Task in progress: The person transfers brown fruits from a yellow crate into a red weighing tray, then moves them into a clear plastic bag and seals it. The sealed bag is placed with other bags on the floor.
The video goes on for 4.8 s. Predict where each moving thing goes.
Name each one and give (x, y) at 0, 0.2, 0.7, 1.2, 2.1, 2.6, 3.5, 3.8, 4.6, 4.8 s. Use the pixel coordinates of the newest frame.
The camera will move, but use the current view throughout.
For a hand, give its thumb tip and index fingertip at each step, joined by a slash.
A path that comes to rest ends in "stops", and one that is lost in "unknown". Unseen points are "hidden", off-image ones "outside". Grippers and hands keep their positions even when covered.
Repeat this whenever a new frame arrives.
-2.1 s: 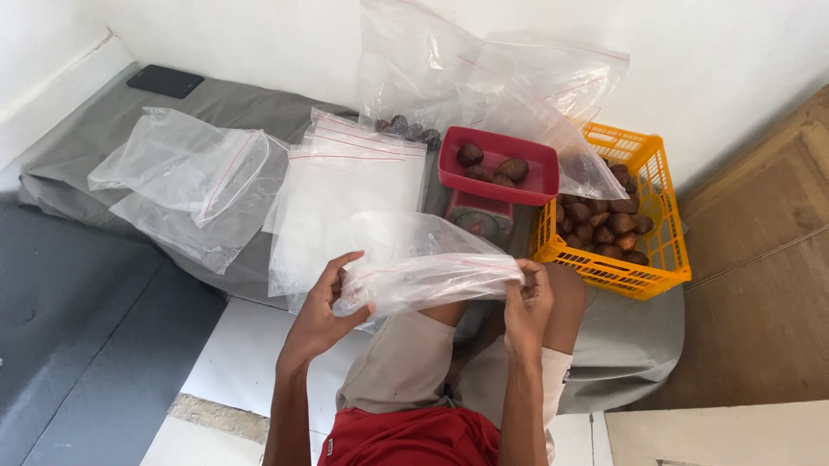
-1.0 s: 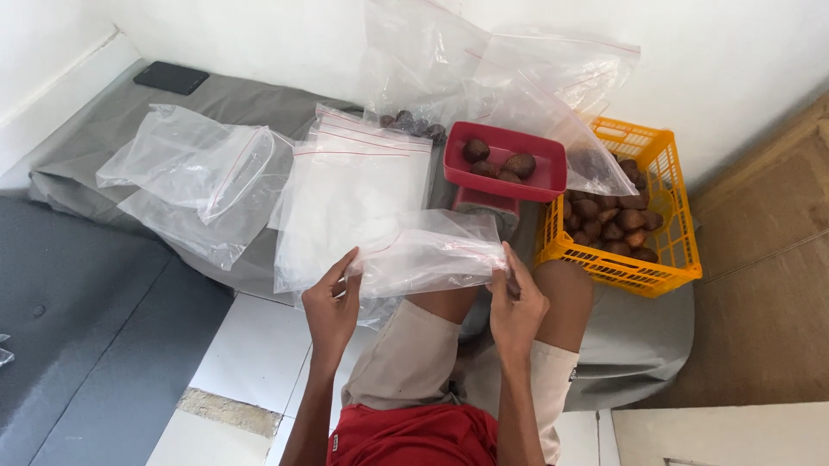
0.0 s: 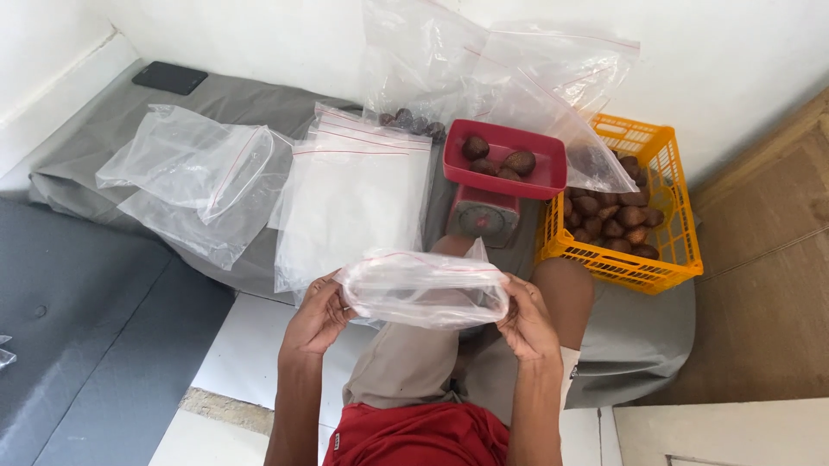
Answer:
clear plastic zip bag: (422, 287) (422, 289) (415, 290) (414, 283) (423, 277) (421, 268) (434, 261) (439, 252) (439, 259) (430, 279)
left hand: (341, 282)/(351, 277) (335, 279)/(347, 276) (333, 298)/(334, 305) (347, 287)/(338, 306) (352, 286)/(351, 241) (373, 309)/(348, 230) (370, 277)/(362, 252) (368, 273)/(356, 248) (364, 273)/(364, 257) (360, 268)/(370, 260)
right hand: (504, 283)/(494, 279) (504, 280)/(494, 277) (508, 279)/(494, 290) (476, 288)/(488, 250) (474, 305)/(508, 242) (481, 303)/(491, 247) (494, 280)/(499, 252) (505, 276)/(520, 247) (513, 269)/(521, 249) (505, 273)/(504, 260)

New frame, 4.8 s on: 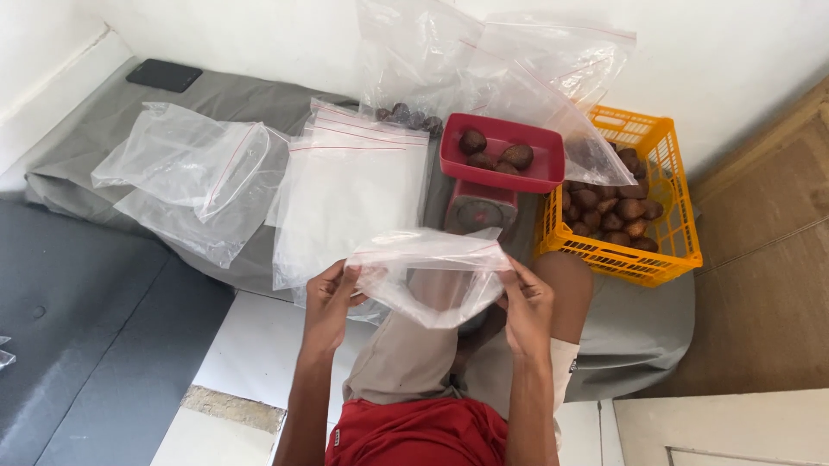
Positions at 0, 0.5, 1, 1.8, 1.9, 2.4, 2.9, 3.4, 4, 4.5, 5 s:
clear plastic zip bag: (427, 274) (419, 290) (414, 304) (429, 289) (439, 283) (447, 286) (446, 290) (438, 291) (424, 271) (419, 265) (414, 264)
left hand: (357, 264)/(367, 256) (335, 269)/(344, 270) (327, 286)/(331, 292) (346, 290)/(344, 305) (352, 281)/(356, 295) (367, 275)/(376, 264) (370, 287)/(396, 271) (356, 281)/(370, 247) (383, 287)/(368, 241) (371, 279)/(366, 260) (370, 267)/(352, 268)
right hand: (503, 268)/(502, 255) (502, 281)/(490, 281) (503, 281)/(495, 295) (529, 263)/(530, 261) (545, 263)/(547, 262) (553, 268)/(555, 263) (555, 269)/(558, 265) (540, 265)/(535, 274) (485, 281)/(501, 241) (489, 269)/(494, 272) (475, 265)/(477, 254)

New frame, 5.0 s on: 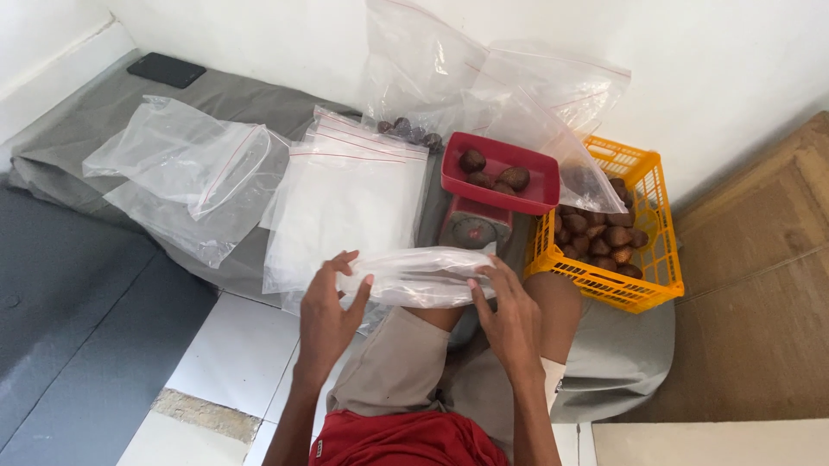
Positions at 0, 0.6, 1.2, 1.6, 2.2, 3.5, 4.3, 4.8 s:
clear plastic zip bag: (414, 277) (430, 284) (427, 280) (448, 293) (453, 298) (453, 294) (463, 307) (466, 306)
brown fruit: (481, 179) (481, 179) (481, 179) (481, 179) (483, 174) (414, 289) stops
left hand: (371, 278)/(353, 277) (379, 307)/(384, 256) (384, 292)/(374, 248) (407, 304)/(402, 257) (414, 308)/(406, 262) (415, 311)/(401, 256) (422, 313)/(417, 262) (426, 315)/(420, 262)
right hand: (474, 282)/(476, 272) (472, 309)/(481, 263) (499, 266)/(497, 248) (492, 179)/(502, 167) (474, 183)/(487, 170) (415, 305)/(413, 277) (515, 180)/(523, 174) (494, 188)/(506, 181)

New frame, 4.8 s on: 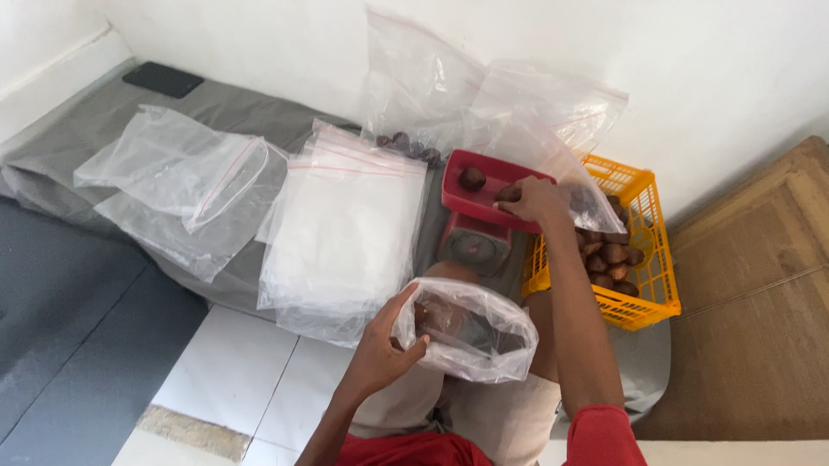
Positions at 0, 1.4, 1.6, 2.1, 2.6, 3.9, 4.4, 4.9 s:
clear plastic zip bag: (466, 329) (443, 325) (444, 321) (438, 322) (445, 323) (437, 321) (421, 321) (423, 323)
brown fruit: (418, 315) (412, 314) (407, 315) (400, 318) (404, 319) (395, 318) stops
brown fruit: (508, 198) (431, 311) (425, 313) (421, 315) (424, 315) (416, 315) (411, 317) (409, 320)
brown fruit: (471, 179) (471, 179) (471, 179) (471, 179) (471, 179) (480, 192) (440, 319) (434, 332)
left hand: (426, 338)/(420, 283) (423, 337)/(409, 279) (415, 334)/(404, 277) (408, 335)/(399, 276) (410, 335)/(401, 280) (405, 335)/(392, 278) stops
right hand: (493, 206)/(505, 199) (441, 331)/(436, 302) (434, 330)/(426, 307) (430, 329)/(427, 320) (487, 186)/(492, 175) (478, 202)/(496, 184) (441, 339)/(438, 309) (448, 341)/(431, 327)

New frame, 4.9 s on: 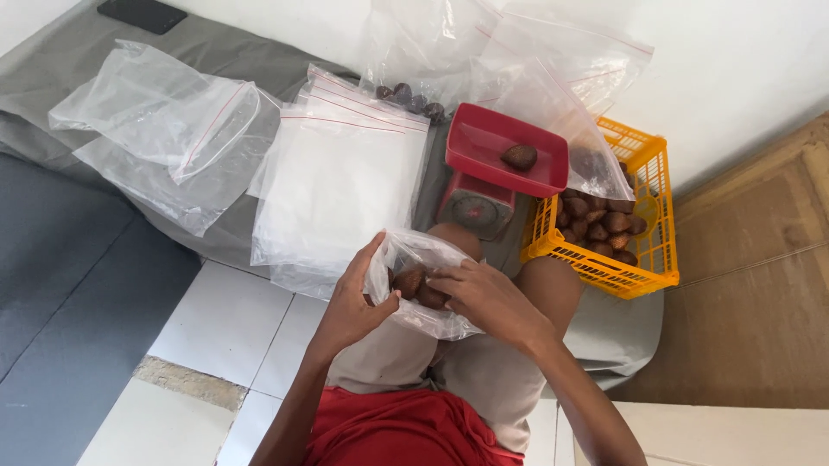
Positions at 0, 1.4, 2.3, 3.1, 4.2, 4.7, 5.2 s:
brown fruit: (389, 280) hidden hidden hidden (380, 285) (376, 278) (367, 277)
brown fruit: (519, 157) (520, 159) (504, 239) (466, 292) (459, 301) (459, 297) (445, 292)
left hand: (403, 299)/(387, 234) (403, 296)/(387, 234) (402, 294)/(387, 233) (404, 295)/(386, 235) (363, 286)/(348, 275) (370, 267)/(365, 275) (344, 266)/(344, 257)
right hand: (447, 303)/(430, 289) (523, 167)/(527, 147) (507, 263)/(504, 222) (478, 301)/(462, 288) (473, 312)/(486, 299) (486, 304)/(483, 295) (474, 281)/(473, 278)

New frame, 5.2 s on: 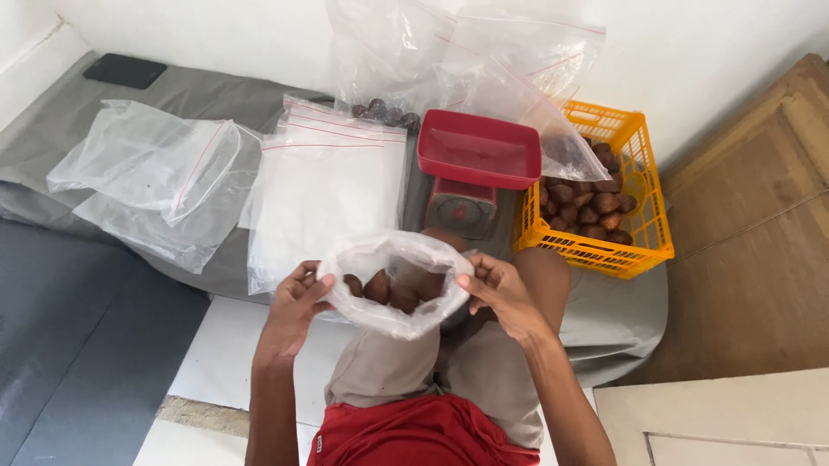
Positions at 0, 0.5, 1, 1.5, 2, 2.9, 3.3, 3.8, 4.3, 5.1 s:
clear plastic zip bag: (395, 283) (332, 248) (342, 248) (337, 243) (344, 246) (353, 240) (345, 242) (344, 241) (344, 229) (351, 240)
brown fruit: (352, 285) (330, 267) (311, 252) (299, 262) hidden hidden (317, 274) (304, 276) (303, 255) hidden
brown fruit: (377, 286) (310, 251) (331, 248) (324, 254) (331, 257) (339, 256) (337, 261) (329, 266) (330, 249) (339, 247)
brown fruit: (404, 299) (335, 257) (351, 246) (347, 245) (352, 255) (359, 256) (357, 255) (351, 256) (354, 244) (355, 245)
brown fruit: (431, 290) (359, 243) (370, 231) (372, 235) (373, 242) (376, 246) (377, 248) (377, 248) (380, 238) (375, 236)
left hand: (329, 277)/(330, 269) (280, 240)/(263, 239) (294, 258)/(284, 250) (261, 259)/(251, 244) (297, 257)/(291, 260) (321, 251)/(308, 242) (305, 247)/(290, 242) (278, 246)/(265, 242) (264, 236)/(257, 226) (287, 236)/(309, 236)
right hand: (454, 275)/(457, 272) (381, 220)/(395, 216) (394, 208)/(399, 202) (412, 201)/(416, 187) (392, 215)/(404, 213) (390, 221)/(393, 206) (394, 211)/(403, 204) (412, 199)/(414, 194) (424, 194)/(425, 180) (403, 208)/(412, 206)

